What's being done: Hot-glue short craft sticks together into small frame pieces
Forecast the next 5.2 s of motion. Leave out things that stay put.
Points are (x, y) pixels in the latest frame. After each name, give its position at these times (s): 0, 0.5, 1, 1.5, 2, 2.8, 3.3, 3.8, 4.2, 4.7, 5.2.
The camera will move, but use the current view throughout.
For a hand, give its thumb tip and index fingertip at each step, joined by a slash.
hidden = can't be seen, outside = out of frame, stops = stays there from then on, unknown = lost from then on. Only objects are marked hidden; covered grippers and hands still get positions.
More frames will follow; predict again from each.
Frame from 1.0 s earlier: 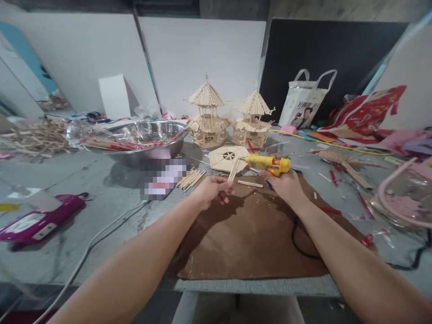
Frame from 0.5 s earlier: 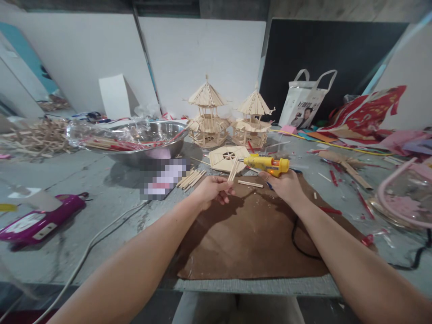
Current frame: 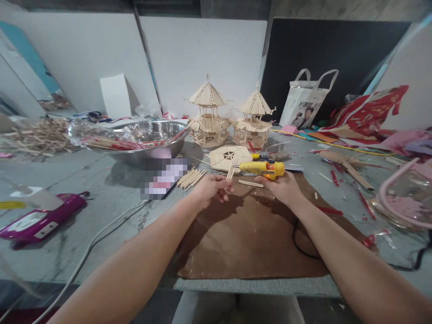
yellow hot glue gun: (265, 168) (261, 172) (260, 173) (264, 169) (288, 161) (281, 174) stops
small bundle of craft sticks: (231, 170) (230, 169) (229, 169) (230, 169) (234, 169) (242, 172) (249, 177) stops
left hand: (233, 181)/(232, 186) (233, 181)/(230, 185) (233, 181)/(230, 185) (234, 182)/(230, 185) (235, 183)/(232, 188) (243, 188)/(240, 192) (247, 194)/(245, 198) (248, 195)/(245, 200) (247, 190)/(249, 197) (247, 187)/(245, 193) (248, 189)/(243, 192)
right hand: (257, 179)/(258, 172) (253, 185)/(250, 174) (252, 186)/(249, 178) (256, 179)/(257, 174) (283, 166)/(286, 166) (255, 176)/(250, 178) (252, 179)/(246, 178) stops

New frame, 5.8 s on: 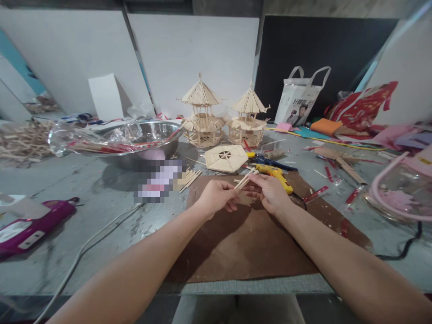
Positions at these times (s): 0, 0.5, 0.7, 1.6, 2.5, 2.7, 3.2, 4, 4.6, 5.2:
small bundle of craft sticks: (244, 179) (244, 179) (244, 180) (245, 180) (245, 180) (244, 180) (236, 183) (239, 186) (246, 179) (242, 174)
single short craft stick: hidden hidden hidden hidden hidden hidden (247, 182) (241, 199) stops
left hand: (243, 191)/(240, 196) (242, 191)/(240, 197) (241, 192)/(240, 197) (243, 193)/(242, 198) (243, 190)/(241, 199) (242, 189)/(240, 198) (233, 191)/(229, 200) (239, 192)/(235, 200) (240, 187)/(240, 194) (238, 186)/(238, 192)
right hand: (248, 175)/(246, 177) (249, 176)/(246, 178) (249, 176)/(246, 178) (249, 177)/(247, 178) (249, 177)/(247, 179) (249, 176)/(247, 178) (248, 178)/(244, 176) (240, 192)/(233, 186) (253, 173)/(250, 174) (256, 169)/(251, 169)

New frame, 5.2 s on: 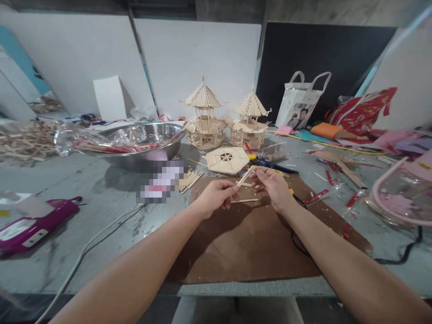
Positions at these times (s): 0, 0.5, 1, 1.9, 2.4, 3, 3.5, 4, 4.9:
yellow hot glue gun: (279, 176) (273, 176) (270, 175) (259, 172) (256, 174) (257, 173) (260, 171) (263, 169) (269, 163)
small bundle of craft sticks: (244, 176) (232, 169) (229, 168) (227, 167) (227, 168) (228, 168) (229, 168) stops
left hand: (240, 188)/(240, 194) (232, 180)/(231, 184) stops
right hand: (258, 171)/(253, 171) (271, 174)/(281, 177) unknown

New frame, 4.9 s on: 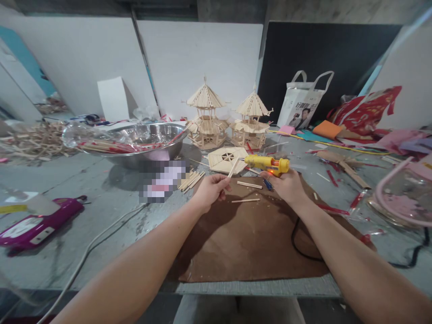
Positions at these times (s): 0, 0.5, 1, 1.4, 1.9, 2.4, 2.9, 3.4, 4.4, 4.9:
yellow hot glue gun: (271, 163) (283, 159) (281, 172) (278, 176) stops
small bundle of craft sticks: (233, 168) (234, 168) (235, 169) (236, 169) (236, 169) (237, 170) (244, 174) (247, 178) stops
single short craft stick: (245, 201) (245, 201) (245, 201) (245, 201) (242, 202) (254, 182) (252, 181) stops
left hand: (232, 179)/(231, 183) (233, 180)/(231, 184) (233, 181)/(232, 184) (234, 181)/(233, 184) (234, 181)/(233, 185) (235, 181)/(234, 185) (239, 188)/(242, 187) (243, 192)/(248, 190) (241, 196)/(249, 192) (244, 196)/(244, 201)
right hand: (263, 173)/(262, 168) (274, 164)/(274, 167) (274, 176)/(276, 178) (276, 172)/(286, 183) (246, 201)/(246, 201) (252, 181)/(251, 175) (251, 179)/(252, 181) (250, 179)/(249, 180) (249, 181)/(248, 182) (246, 185)/(245, 183)

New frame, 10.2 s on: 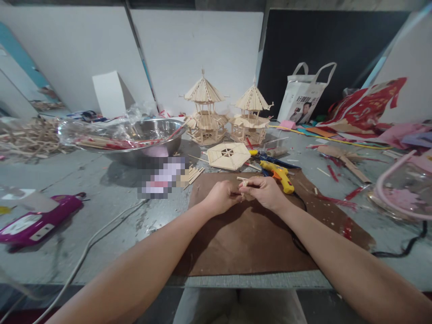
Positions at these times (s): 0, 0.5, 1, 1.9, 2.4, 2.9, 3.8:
right hand: (241, 190)/(240, 192) (243, 193)/(241, 192) (247, 188)/(239, 183) stops

